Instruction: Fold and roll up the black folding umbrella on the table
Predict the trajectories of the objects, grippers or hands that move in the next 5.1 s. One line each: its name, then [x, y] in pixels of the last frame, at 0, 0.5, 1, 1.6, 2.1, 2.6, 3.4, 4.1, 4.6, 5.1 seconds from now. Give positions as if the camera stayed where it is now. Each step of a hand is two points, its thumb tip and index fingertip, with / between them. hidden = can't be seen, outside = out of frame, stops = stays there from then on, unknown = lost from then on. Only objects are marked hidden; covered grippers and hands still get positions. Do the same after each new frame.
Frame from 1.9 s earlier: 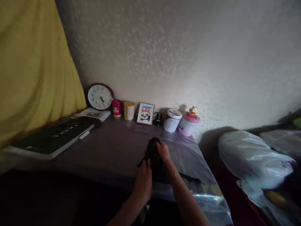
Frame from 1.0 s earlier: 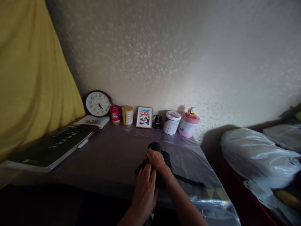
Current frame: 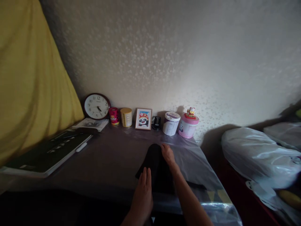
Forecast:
left hand: [144, 193]/[149, 170] [145, 190]/[148, 167] [144, 191]/[147, 168] [144, 190]/[147, 170] [144, 190]/[146, 165] [143, 192]/[147, 170] [143, 192]/[145, 169] [144, 190]/[145, 169] [144, 189]/[144, 169] [143, 189]/[143, 169]
right hand: [162, 146]/[161, 145] [169, 155]/[166, 161] [161, 151]/[161, 155] [153, 151]/[154, 151] [147, 154]/[148, 151] [148, 156]/[145, 155] [150, 147]/[146, 148] [166, 154]/[165, 154] [158, 155]/[158, 154] [154, 153]/[155, 148]

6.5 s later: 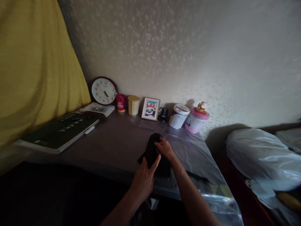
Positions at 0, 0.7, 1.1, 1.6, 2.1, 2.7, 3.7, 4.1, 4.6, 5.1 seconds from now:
left hand: [148, 175]/[158, 156] [148, 175]/[152, 157] [147, 174]/[151, 157] stops
right hand: [156, 143]/[157, 139] [153, 148]/[149, 147] [155, 147]/[152, 142] [165, 136]/[162, 135] [169, 148]/[165, 148] unknown

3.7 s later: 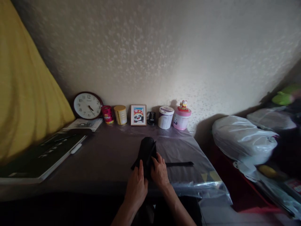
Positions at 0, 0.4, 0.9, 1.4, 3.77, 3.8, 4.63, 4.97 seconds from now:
black folding umbrella: [147, 158] [147, 157] [147, 157] [146, 157] [147, 161] [147, 161] [149, 160] [151, 153]
left hand: [142, 178]/[141, 161] [141, 178]/[141, 161] [141, 178]/[141, 161] [141, 179]/[141, 161] [150, 192]/[148, 176] [150, 193]/[147, 177] [158, 189]/[156, 179] [155, 186]/[149, 171]
right hand: [155, 166]/[152, 157] [155, 163]/[151, 157] [155, 153]/[153, 148] [153, 144]/[153, 142] [146, 149]/[155, 144] [146, 149]/[156, 144] [149, 149]/[156, 144] [153, 142]/[158, 139]

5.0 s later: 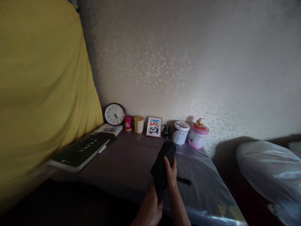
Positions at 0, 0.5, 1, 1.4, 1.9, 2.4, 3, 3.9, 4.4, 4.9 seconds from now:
black folding umbrella: [163, 168] [164, 169] [168, 172] [166, 169] [164, 172] [162, 173] [162, 174] [161, 175] stops
left hand: [165, 203]/[160, 186] [166, 200]/[165, 188] [168, 199]/[167, 182] [159, 202]/[154, 178] [166, 195]/[162, 180] [167, 195]/[166, 184] [162, 201]/[161, 184] [161, 206]/[156, 177] [161, 204]/[158, 180] [153, 207]/[153, 176]
right hand: [166, 157]/[171, 154] [167, 159]/[172, 154] [172, 161]/[170, 158] [166, 162]/[169, 159] [167, 163]/[164, 162] unknown

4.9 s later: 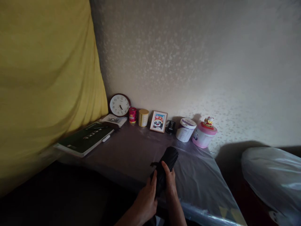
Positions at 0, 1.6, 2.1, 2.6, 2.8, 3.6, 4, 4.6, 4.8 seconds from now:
left hand: [153, 200]/[156, 171] [153, 187]/[156, 167] [153, 187]/[157, 168] [152, 188]/[159, 172] [152, 188]/[159, 172] [151, 188]/[154, 168] [145, 195]/[152, 171] [140, 196]/[153, 173] [140, 195]/[153, 172]
right hand: [164, 162]/[164, 162] [160, 167]/[168, 160] [163, 169]/[163, 168] [162, 168]/[163, 168] [159, 166]/[159, 167] [161, 158]/[160, 161] [164, 161]/[162, 159] [156, 164]/[152, 161] [159, 164]/[157, 163]

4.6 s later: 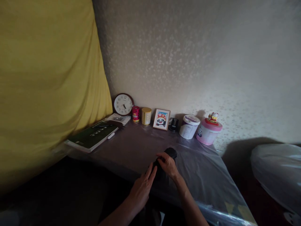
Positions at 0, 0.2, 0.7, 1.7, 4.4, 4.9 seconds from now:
black folding umbrella: [161, 166] [161, 165] [163, 165] [158, 162] [164, 160] [172, 171]
left hand: [143, 188]/[156, 167] [143, 188]/[155, 166] [143, 186]/[154, 165] [142, 171]/[144, 157] [156, 178]/[160, 167] [155, 184]/[157, 165]
right hand: [159, 159]/[155, 156] [162, 159]/[159, 158] [187, 169]/[184, 168] [187, 170]/[185, 169] unknown

